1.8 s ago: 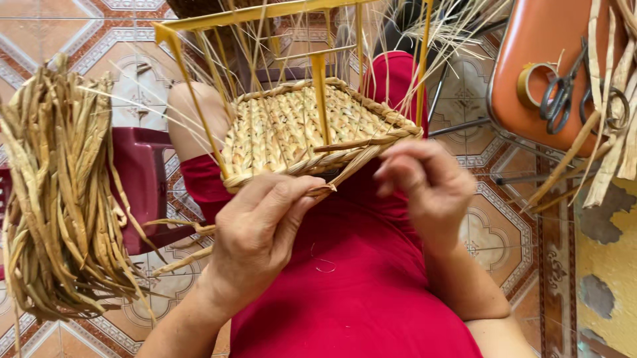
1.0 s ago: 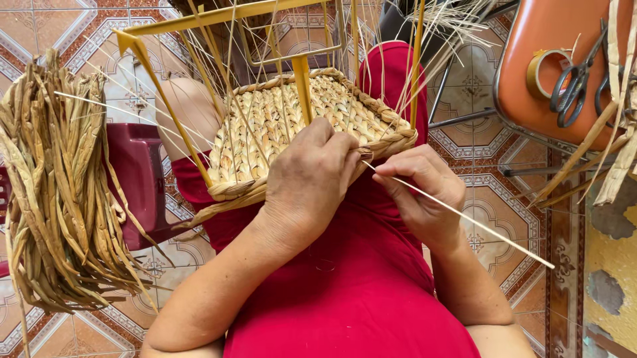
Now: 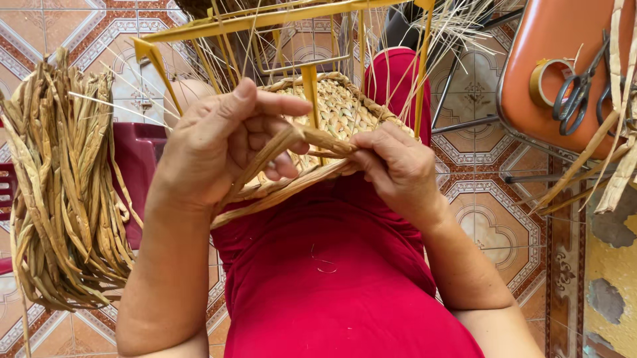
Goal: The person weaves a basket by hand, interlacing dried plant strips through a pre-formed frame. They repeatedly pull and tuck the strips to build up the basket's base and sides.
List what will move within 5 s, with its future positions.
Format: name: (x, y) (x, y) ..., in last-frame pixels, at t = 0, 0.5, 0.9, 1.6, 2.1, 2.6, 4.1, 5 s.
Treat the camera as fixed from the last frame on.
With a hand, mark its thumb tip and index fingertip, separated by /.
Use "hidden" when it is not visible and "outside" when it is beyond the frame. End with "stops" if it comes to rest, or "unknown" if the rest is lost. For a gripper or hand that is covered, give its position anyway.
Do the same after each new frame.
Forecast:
long dried weaving strip: (274, 149) (392, 211) (290, 157) (155, 215) (195, 78) (186, 70) (210, 176) (242, 199)
short dried weaving strip: (274, 199) (195, 234) (316, 186) (317, 170) (208, 218) (299, 224) (290, 233) (336, 165)
left hand: (280, 105)/(320, 121) (358, 139)/(354, 135) (306, 177)/(290, 142) (295, 171)/(299, 164) (328, 188)/(332, 156) (315, 126)/(304, 85) (204, 239)/(210, 222) (310, 200)/(315, 153)
right hand: (356, 149)/(355, 136) (370, 139)/(368, 131) (349, 155)/(338, 142) (330, 170)/(326, 150) (347, 140)/(360, 119) (326, 142)/(331, 141) (449, 118)/(454, 116) (345, 156)/(329, 131)

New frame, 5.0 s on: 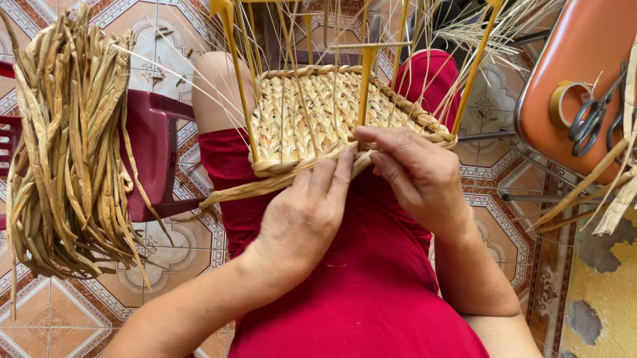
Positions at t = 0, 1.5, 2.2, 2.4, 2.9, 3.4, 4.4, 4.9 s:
long dried weaving strip: (264, 186) (216, 202) (215, 122) (241, 180) (251, 182) (109, 226) (266, 199) (270, 191)
short dried weaving strip: (360, 162) (205, 173) (167, 162) (152, 231) (274, 197) (287, 172) (170, 206) (185, 188)
left hand: (330, 195)/(342, 148) (299, 180)/(305, 167) (316, 124)/(314, 122) (311, 138)/(324, 119) (244, 178)/(233, 141) (270, 200)/(271, 170) (249, 185)/(237, 169) (247, 208)/(252, 189)
right hand: (373, 154)/(363, 128) (361, 139)/(360, 132) (341, 147)/(338, 135) (336, 143)/(327, 129) (317, 152)/(314, 143) (304, 173)/(301, 150) (302, 157)/(300, 149) (294, 195)/(288, 170)

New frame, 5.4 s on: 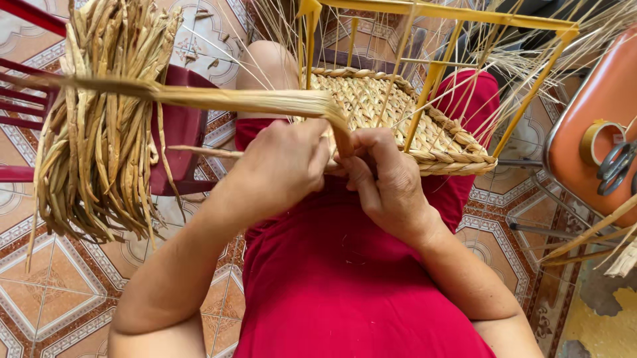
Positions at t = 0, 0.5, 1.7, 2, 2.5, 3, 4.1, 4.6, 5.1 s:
partly woven basket with yellow frame: (388, 104) (380, 107) (389, 107) (384, 107) (382, 105) (403, 94) (370, 96) stops
long dried weaving strip: (219, 99) (148, 124) (308, 67) (291, 133) (269, 177) (307, 138) (418, 132) (425, 104) (427, 57)
short dried weaving strip: (214, 152) (183, 225) (303, 169) (277, 183) (231, 152) hidden (447, 163) (450, 167) (467, 168)
left hand: (337, 146)/(337, 151) (287, 164)/(253, 87) (293, 125)/(308, 109) (280, 128)/(288, 125) (287, 187)/(274, 160) (291, 122)/(294, 120) (259, 102)/(211, 68) (446, 157)/(453, 147) (508, 137)/(510, 130)
right hand: (349, 159)/(352, 145) (328, 154)/(325, 146) (324, 141)/(333, 128) (315, 145)/(310, 140) (318, 147)/(306, 113) (325, 139)/(333, 112) (486, 132)/(498, 110) (483, 125)/(486, 115) (480, 128)/(476, 120)

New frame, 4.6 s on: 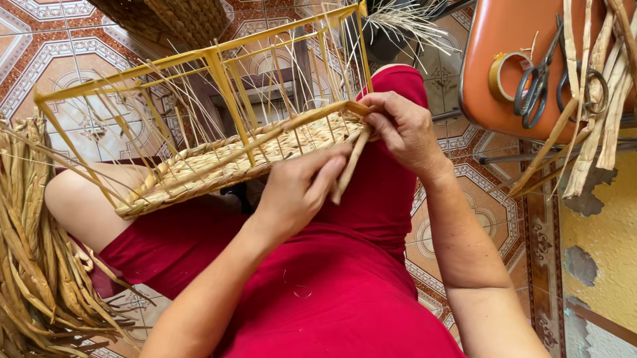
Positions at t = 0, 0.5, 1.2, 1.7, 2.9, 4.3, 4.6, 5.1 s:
partly woven basket with yellow frame: (234, 134) (236, 133) (235, 132) (237, 131) (236, 129) (213, 127) (215, 114) (213, 117)
black-handled scissors: (536, 84) (536, 84) (536, 84) (536, 84) (536, 84) (460, 98) (437, 123) (402, 125)
long dried weaving strip: (274, 134) (240, 96) (251, 198) (358, 143) (307, 169) stops
short dried weaving strip: (350, 167) (359, 167) (362, 153) (334, 109) hidden hidden hidden hidden
left hand: (337, 163)/(343, 148) (381, 123)/(383, 113) (372, 175)/(344, 139) (356, 146)/(349, 133) (249, 177)/(247, 165) (143, 226)/(144, 215) (167, 219)/(171, 209) (177, 212)/(181, 205)
right hand: (367, 111)/(364, 100) (370, 112)/(362, 106) (368, 103)/(364, 93) (355, 116)/(354, 110) (466, 88)/(467, 78) (461, 87)/(455, 84) (422, 122)/(449, 101) (409, 132)/(415, 106)

